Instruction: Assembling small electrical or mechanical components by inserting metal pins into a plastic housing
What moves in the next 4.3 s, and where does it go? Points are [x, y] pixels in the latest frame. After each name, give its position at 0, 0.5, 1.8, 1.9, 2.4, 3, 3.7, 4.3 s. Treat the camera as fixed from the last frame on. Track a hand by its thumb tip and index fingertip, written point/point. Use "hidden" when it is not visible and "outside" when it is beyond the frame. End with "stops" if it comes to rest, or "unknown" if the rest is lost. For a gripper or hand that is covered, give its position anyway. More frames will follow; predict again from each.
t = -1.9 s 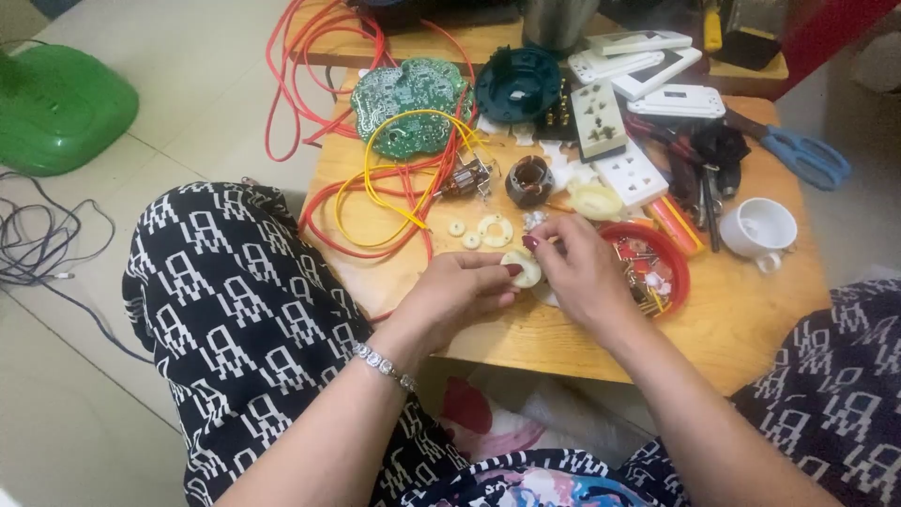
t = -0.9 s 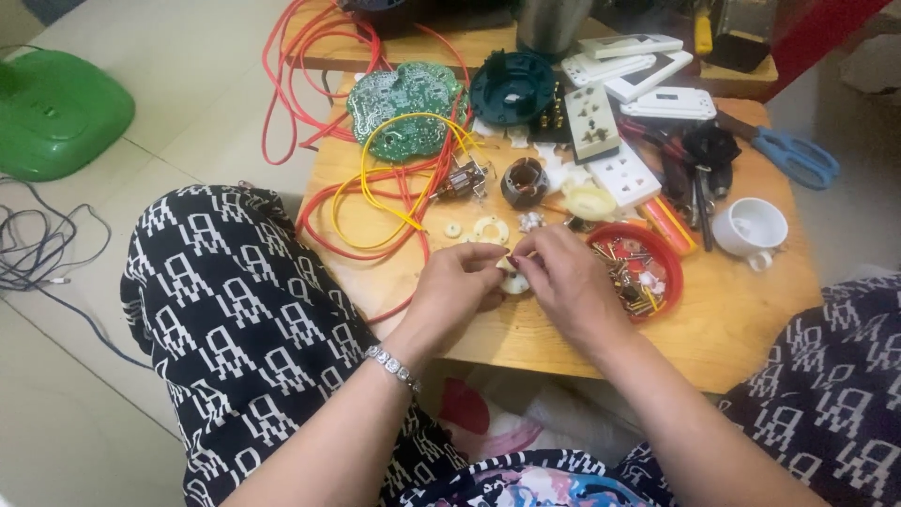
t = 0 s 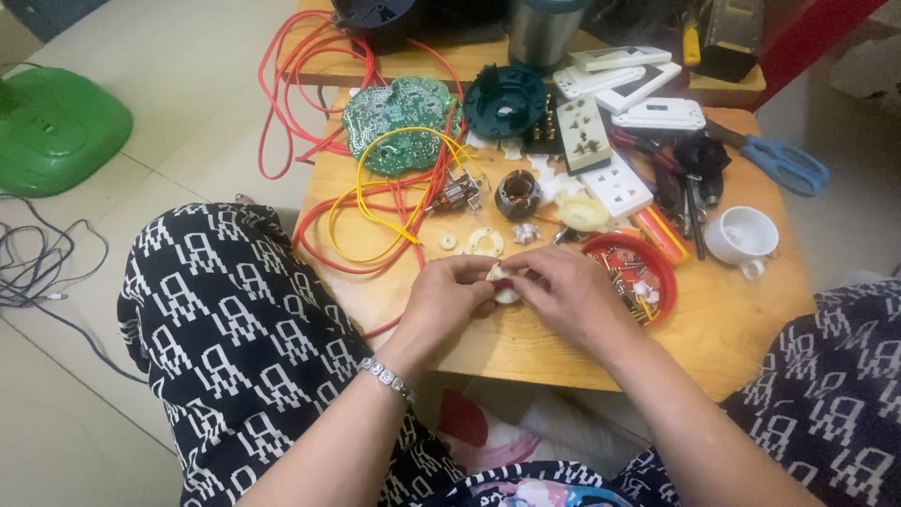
left hand: [493, 292]/[496, 268] [489, 291]/[496, 265] [491, 285]/[494, 262] [491, 285]/[493, 262] [483, 284]/[487, 257] [495, 284]/[500, 246] [493, 284]/[495, 251] [492, 305]/[494, 260]
right hand: [517, 282]/[507, 271] [515, 278]/[505, 266] [516, 274]/[507, 269] [513, 276]/[505, 269] [515, 281]/[501, 272] [524, 256]/[513, 242] [526, 243]/[515, 245] [520, 250]/[507, 245]

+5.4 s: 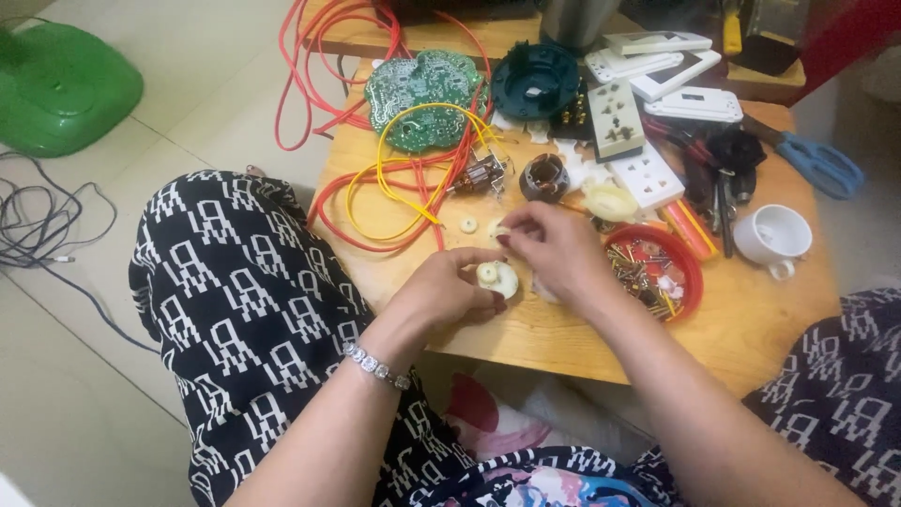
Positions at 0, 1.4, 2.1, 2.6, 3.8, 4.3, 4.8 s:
cream plastic gear carrier: [500, 282] [514, 264] [521, 260] [521, 259] [536, 277] [537, 277] [504, 263]
small cream gear: [487, 273] [508, 258] [509, 249] [510, 253] hidden hidden [497, 250]
small cream gear: [501, 231] [529, 260] [533, 246] [528, 251] hidden hidden [509, 239]
left hand: [490, 304]/[495, 258] [517, 289]/[530, 245] [531, 282]/[526, 235] [537, 283]/[525, 242] [525, 274]/[522, 259] [527, 276]/[525, 252] [499, 270]/[492, 254]
right hand: [511, 245]/[504, 231] [542, 274]/[540, 260] [551, 234]/[543, 233] [540, 249]/[537, 257] [539, 259]/[537, 262] [537, 257]/[538, 252] [546, 239]/[537, 238]

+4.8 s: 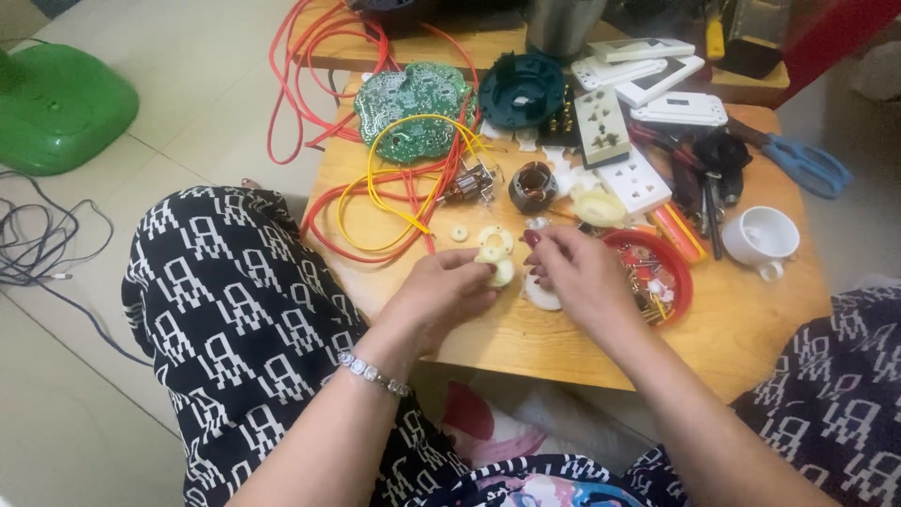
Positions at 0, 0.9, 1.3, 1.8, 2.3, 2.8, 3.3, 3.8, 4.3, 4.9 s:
cream plastic gear carrier: [497, 268] [433, 230] [445, 232] [452, 232] [492, 247] [493, 247] [494, 246] [501, 251] [502, 252] [509, 251]
small cream gear: [501, 244] [422, 219] [433, 223] [441, 222] [479, 235] [482, 236] [487, 236] [497, 243] [500, 244] [504, 244]
small cream gear: [459, 232] [467, 241] [482, 242] [501, 243] [521, 244] [522, 247] [518, 253] [513, 260] [515, 259] [522, 251]
left hand: [492, 274]/[486, 259] [432, 234]/[417, 222] [444, 238]/[425, 226] [452, 240]/[431, 226] [491, 252]/[472, 236] [498, 256]/[479, 237] [498, 261]/[487, 229] [499, 266]/[493, 226] [503, 267]/[501, 228] [504, 271]/[506, 232]
right hand: [538, 244]/[529, 242] [477, 258]/[472, 232] [465, 260]/[463, 250] [498, 248]/[491, 250] [541, 243]/[521, 240] [531, 249]/[525, 238] [536, 260]/[531, 241] [525, 267]/[520, 255] [525, 268]/[522, 257] [535, 261]/[539, 242]

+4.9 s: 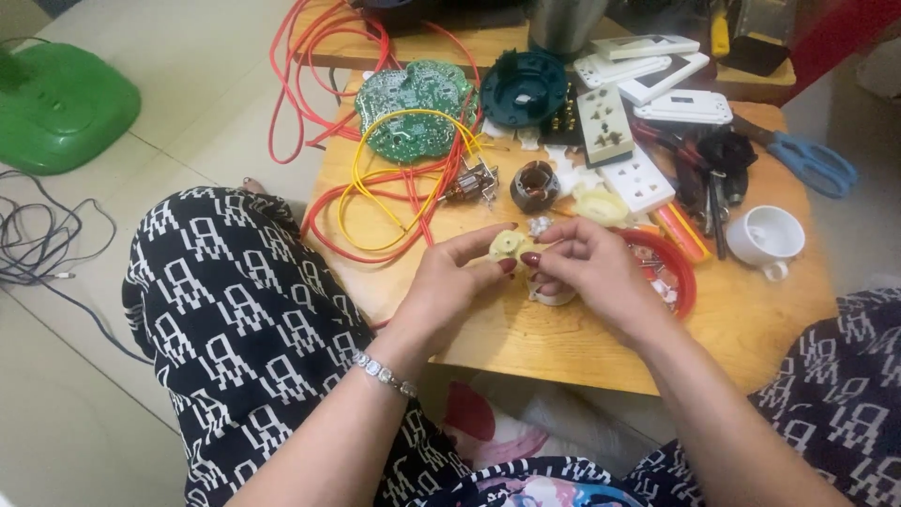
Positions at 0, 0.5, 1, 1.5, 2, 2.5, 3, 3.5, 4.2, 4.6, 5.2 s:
cream plastic gear carrier: [511, 249] [515, 250] [514, 252] [511, 264] [507, 266] [513, 266] [514, 266] [495, 247] [482, 248] [469, 239] [472, 239]
small cream gear: hidden [505, 237] [507, 239] hidden hidden hidden hidden [500, 254] [472, 246] [457, 241] [461, 242]
small cream gear: [507, 242] hidden hidden hidden hidden hidden hidden [501, 233] [487, 240] stops
small cream gear: [525, 249] [527, 244] [525, 250] hidden hidden hidden hidden hidden hidden [471, 223] [474, 223]
left hand: [507, 270]/[508, 230] [514, 260]/[504, 232] [522, 260]/[508, 236] [508, 241]/[502, 242] [506, 246]/[504, 243] [504, 249]/[503, 252] [510, 245]/[505, 254] [483, 228]/[486, 235] [475, 223]/[470, 231] [429, 217]/[454, 231] [431, 214]/[463, 224]
right hand: [537, 260]/[541, 240] [546, 234]/[534, 243] [532, 250]/[534, 256] [524, 256]/[530, 266] [519, 258]/[528, 271] [522, 253]/[532, 271] [525, 251]/[532, 262] [543, 236]/[542, 244] [585, 239]/[565, 226] [570, 252]/[558, 242] [515, 281]/[508, 265]

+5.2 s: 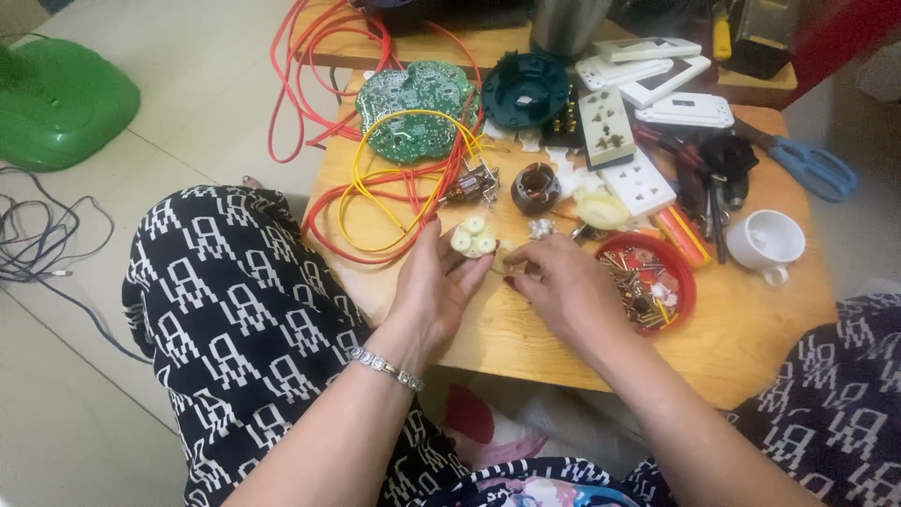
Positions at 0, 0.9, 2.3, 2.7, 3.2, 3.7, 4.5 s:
thin cream ring plate with holes: [507, 259] [499, 266] [514, 273] [509, 265] [498, 258] [498, 267] [510, 228]
right hand: [515, 282]/[508, 265] [513, 283]/[507, 271] [504, 293]/[521, 250] [500, 284]/[511, 256] [493, 279]/[501, 239] [497, 278]/[508, 256] [536, 233]/[524, 235]

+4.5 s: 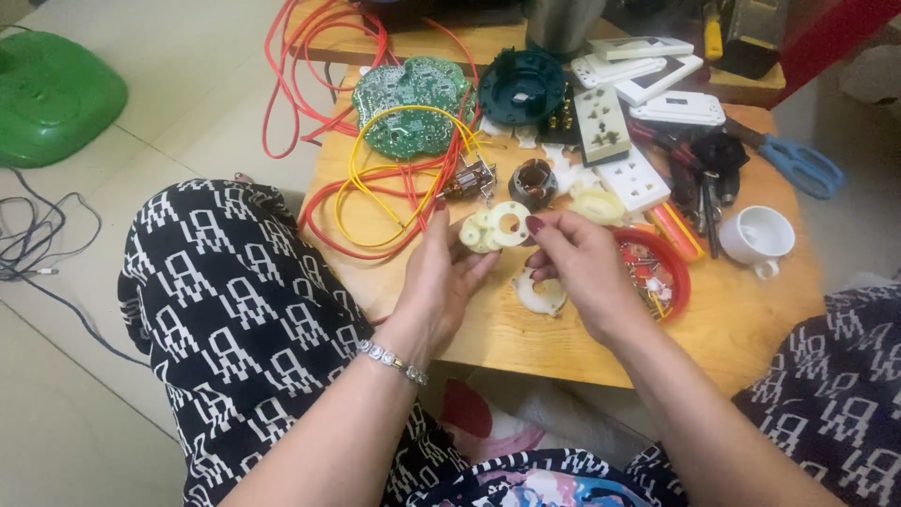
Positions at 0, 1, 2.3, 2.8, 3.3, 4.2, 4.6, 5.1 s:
cream plastic gear carrier: [480, 234] [497, 253] [500, 250] [504, 248] [504, 249] [505, 252] [494, 238] [469, 223]
thin cream ring plate with holes: [508, 223] [499, 249] [501, 246] [506, 244] [506, 243] [506, 249] [496, 234] [471, 219]
red bowl of screws and pins: [641, 276] [641, 276] [641, 276] [641, 276] [641, 276] [637, 277] [600, 278] [542, 253]
white plastic ring cover with tabs: [539, 289] [539, 289] [539, 289] [539, 289] [539, 289] [539, 289] [521, 288] [470, 277]
left hand: [438, 202]/[469, 218] [466, 203]/[503, 228] [495, 231]/[496, 231] [499, 226]/[499, 225] [504, 229]/[500, 234] [499, 242]/[505, 236] [485, 231]/[496, 224] [463, 208]/[456, 206]
right hand: [534, 228]/[522, 230] [525, 248]/[517, 253] [512, 264]/[520, 256] [512, 260]/[520, 250] [510, 258]/[516, 252] [679, 245]/[696, 260] [631, 288]/[638, 302] [583, 272]/[596, 245]

